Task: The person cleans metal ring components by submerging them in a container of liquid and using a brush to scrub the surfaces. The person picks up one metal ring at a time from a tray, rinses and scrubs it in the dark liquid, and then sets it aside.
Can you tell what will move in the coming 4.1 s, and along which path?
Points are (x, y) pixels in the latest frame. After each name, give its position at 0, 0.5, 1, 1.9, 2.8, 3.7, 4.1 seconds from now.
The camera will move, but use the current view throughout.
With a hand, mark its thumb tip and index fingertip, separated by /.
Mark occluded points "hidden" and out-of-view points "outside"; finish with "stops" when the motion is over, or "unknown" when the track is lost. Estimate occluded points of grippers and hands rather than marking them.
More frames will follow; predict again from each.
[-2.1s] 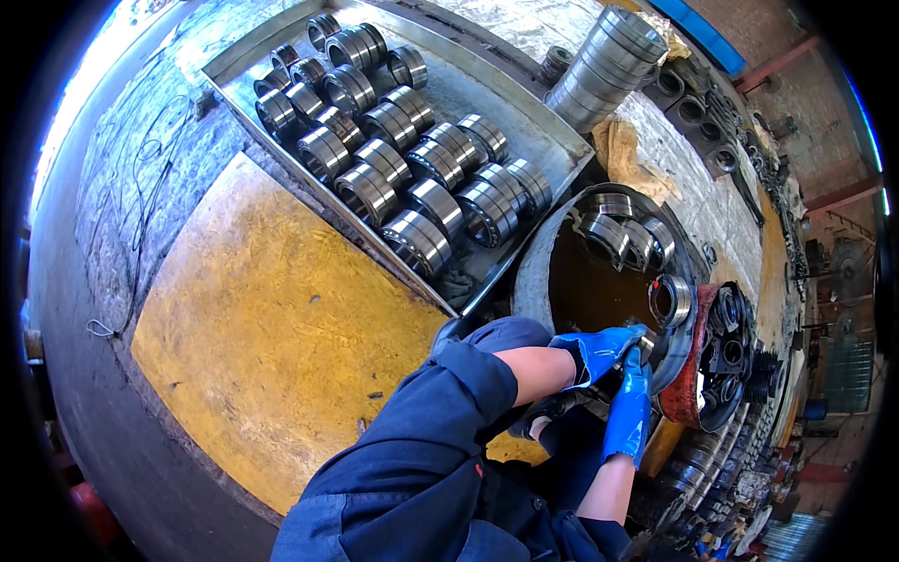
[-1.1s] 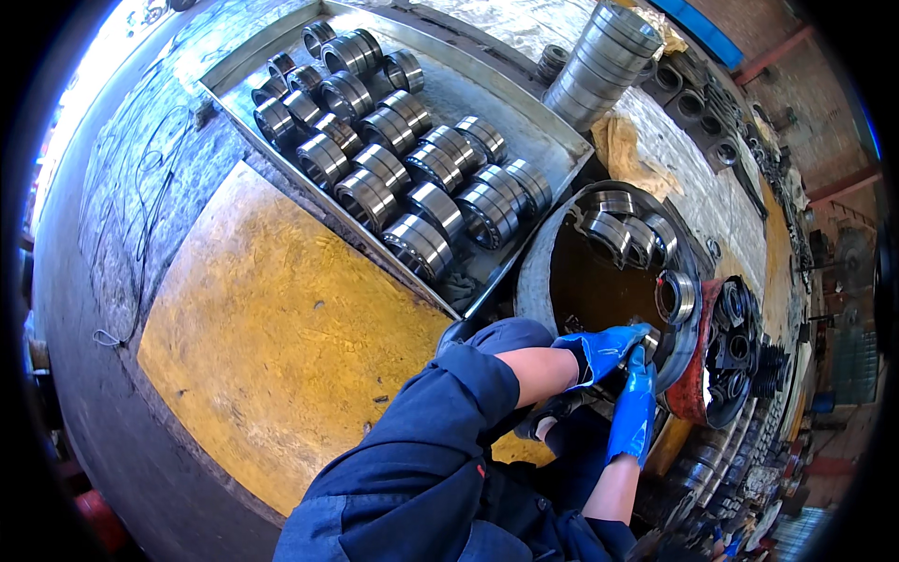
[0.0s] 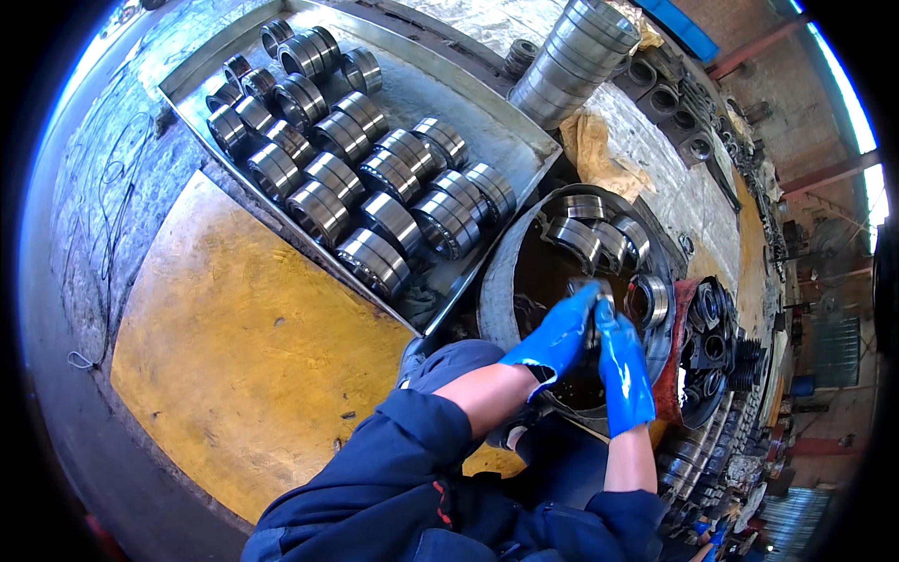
steel roller bearing: (593, 309) (503, 190) (480, 188) (481, 191) (466, 207) (460, 194) (460, 194)
left hand: (596, 287)/(611, 307) (486, 178)/(516, 184) (467, 178)/(501, 181) (494, 199)/(500, 195) (466, 204)/(440, 210) (594, 263)/(595, 258) (578, 249)/(573, 242)
right hand: (600, 302)/(587, 313) (511, 188)/(515, 201) (473, 170)/(479, 184) (510, 176)/(508, 202) (468, 178)/(475, 195) (621, 341)/(602, 337) (585, 288)/(564, 286)

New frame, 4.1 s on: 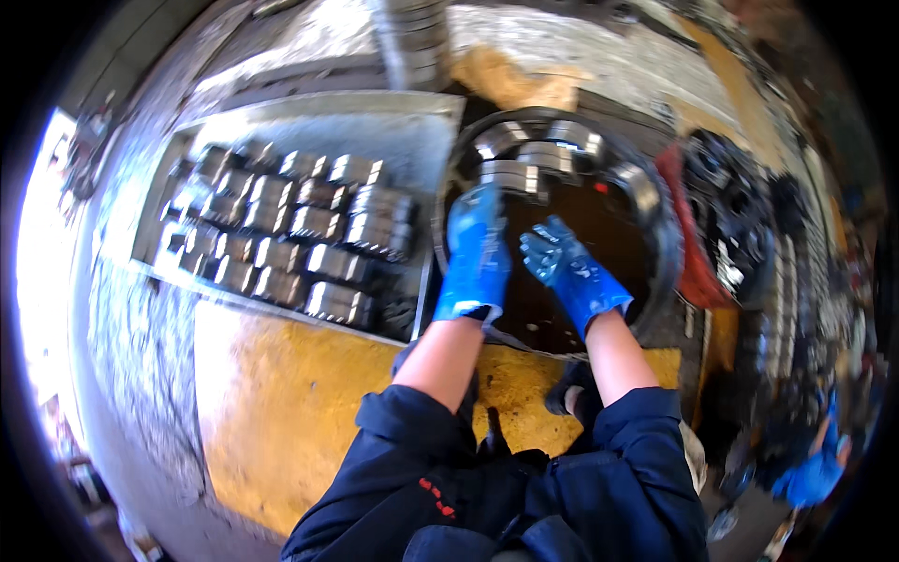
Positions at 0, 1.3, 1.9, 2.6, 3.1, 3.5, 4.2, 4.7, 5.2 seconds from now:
steel roller bearing: (508, 180) (539, 298) (536, 273) (513, 247) (526, 252) (510, 241) (535, 248) (552, 250) (538, 255)
left hand: (500, 198)/(500, 191) (536, 192)/(529, 191) (552, 312)/(518, 260) (521, 267)/(504, 241) (532, 263)/(524, 233) (511, 251)/(501, 229) (549, 259)/(536, 238) (553, 269)/(536, 245) (540, 262)/(522, 237)
right hand: (555, 223)/(537, 231) (553, 279)/(548, 275) (571, 283)/(566, 281) (532, 288)/(523, 288) (520, 275)/(514, 275) (502, 273)/(497, 271) (516, 290)/(513, 287) (506, 279)/(499, 277) (503, 278)/(495, 275)

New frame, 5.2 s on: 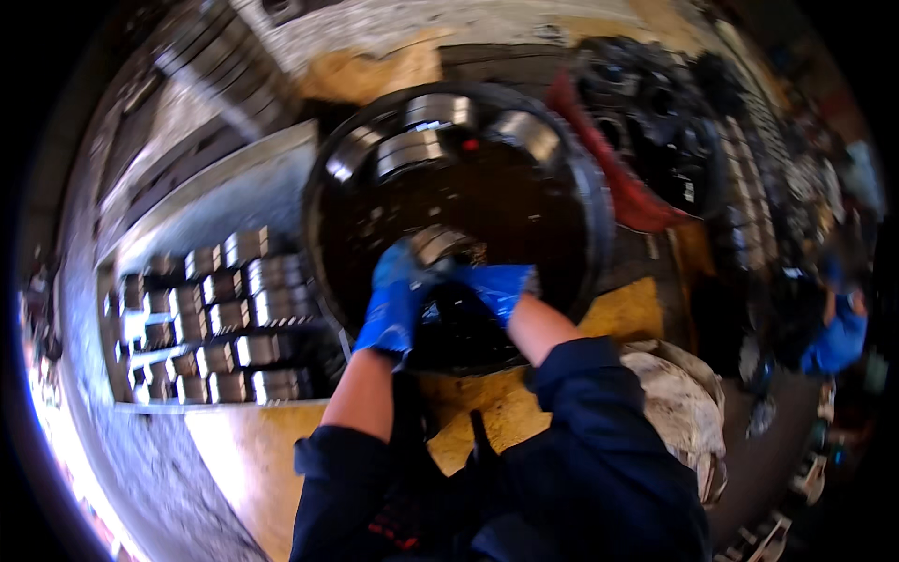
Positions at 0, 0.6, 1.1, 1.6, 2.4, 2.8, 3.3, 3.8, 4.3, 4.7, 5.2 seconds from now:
steel roller bearing: (442, 250) (433, 249) (424, 247) (431, 246) (440, 245) (441, 245) (439, 244) (427, 244) (429, 244) (440, 245) (449, 240)
left hand: (442, 263)/(415, 242) (435, 261)/(419, 241) (432, 259)/(409, 243) (437, 262)/(413, 244) (445, 257)/(424, 240) (450, 257)/(433, 233) (445, 257)/(425, 239) (435, 257)/(416, 239) (436, 257)/(423, 239) (445, 257)/(421, 238) (446, 253)/(438, 234)

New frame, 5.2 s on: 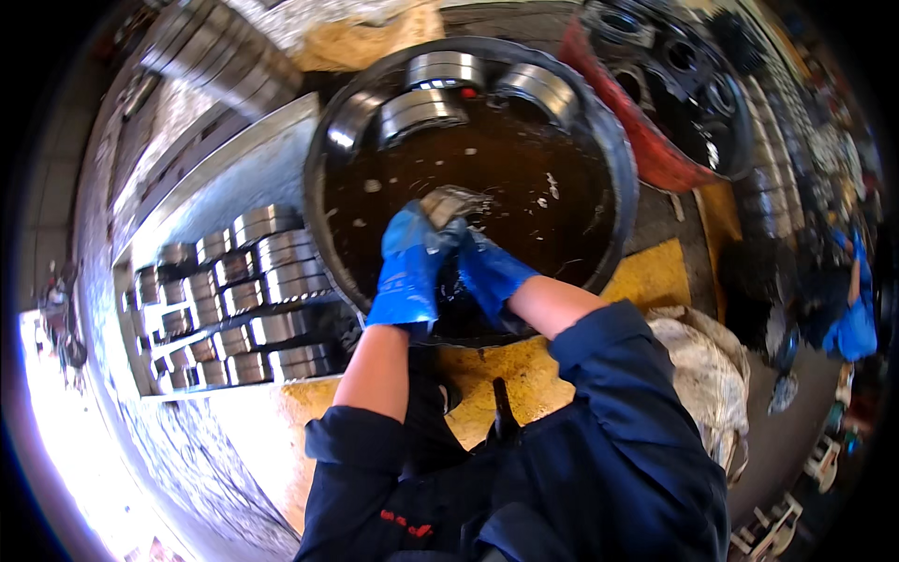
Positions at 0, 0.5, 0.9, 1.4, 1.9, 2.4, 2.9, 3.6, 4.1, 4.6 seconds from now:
steel roller bearing: (451, 208) (460, 208) (464, 195) (464, 205) (446, 209) (437, 214) (431, 215) (436, 214) (437, 212) (450, 215)
left hand: (447, 223)/(437, 203) (453, 224)/(439, 211) (461, 216)/(441, 204) (466, 219)/(446, 205) (449, 224)/(421, 211) (448, 232)/(430, 212) (441, 231)/(426, 215) (436, 229)/(422, 217) (449, 228)/(423, 219) (461, 235)/(430, 220)
right hand: (426, 274)/(431, 260) (422, 273)/(426, 262) (453, 236)/(455, 229) (418, 255)/(420, 247) (401, 253)/(402, 247) (442, 256)/(439, 256) (437, 259)/(439, 261) (436, 246)/(431, 253) (438, 254)/(438, 250) (428, 267)/(427, 258)

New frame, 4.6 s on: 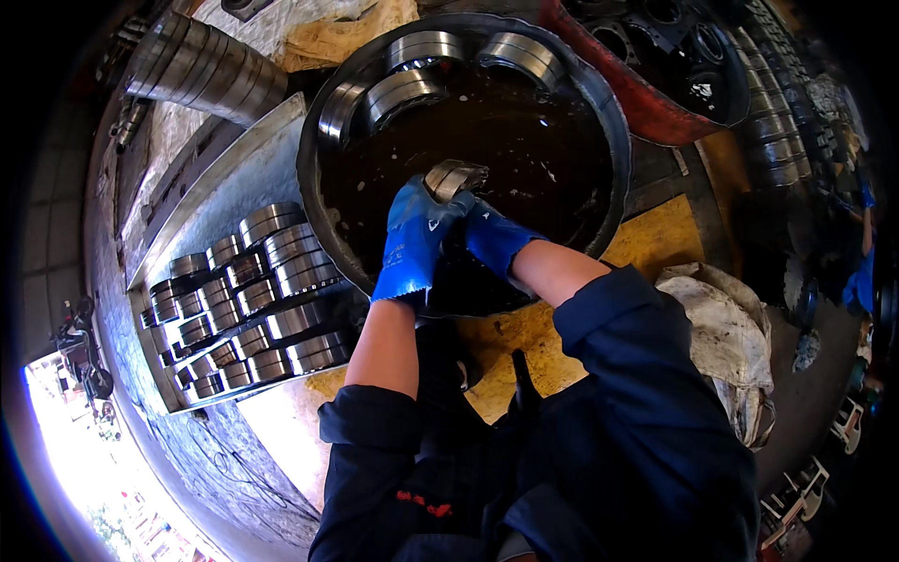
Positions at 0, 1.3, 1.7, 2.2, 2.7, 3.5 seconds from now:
steel roller bearing: (454, 181) (465, 202) (453, 213) (455, 212) (442, 214) (447, 199)
left hand: (466, 197)/(434, 187) (476, 239)/(457, 217) (447, 222)/(451, 223) (488, 230)/(477, 220) (447, 219)/(398, 204) (429, 208)/(392, 194)
right hand: (439, 236)/(437, 228) (500, 234)/(498, 240) (503, 237)/(496, 231) (480, 217)/(486, 213) (488, 250)/(490, 233) (437, 206)/(457, 197)

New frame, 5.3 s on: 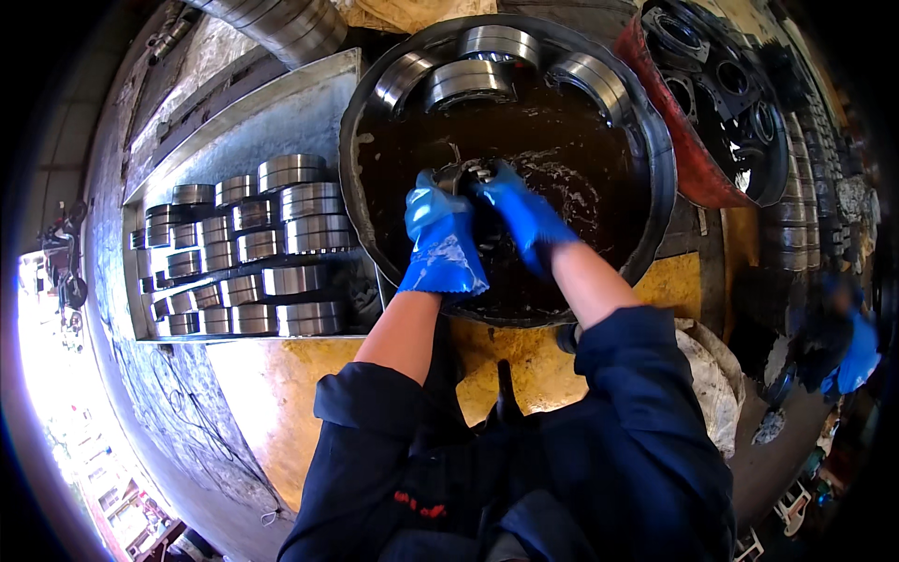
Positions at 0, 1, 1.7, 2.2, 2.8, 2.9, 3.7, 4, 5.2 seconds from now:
left hand: (455, 195)/(430, 176) (449, 194)/(420, 178) (451, 197)/(423, 178) (450, 193)/(419, 178) (462, 191)/(433, 174) (439, 200)/(413, 181) (441, 200)/(416, 178) (450, 197)/(423, 175) (468, 191)/(438, 170)
right hand: (463, 179)/(479, 161) (459, 183)/(457, 175) (463, 187)/(484, 169) (462, 182)/(460, 183) (460, 188)/(469, 172) (455, 201)/(487, 173) (463, 200)/(488, 180) (466, 199)/(486, 172) (481, 194)/(501, 174)

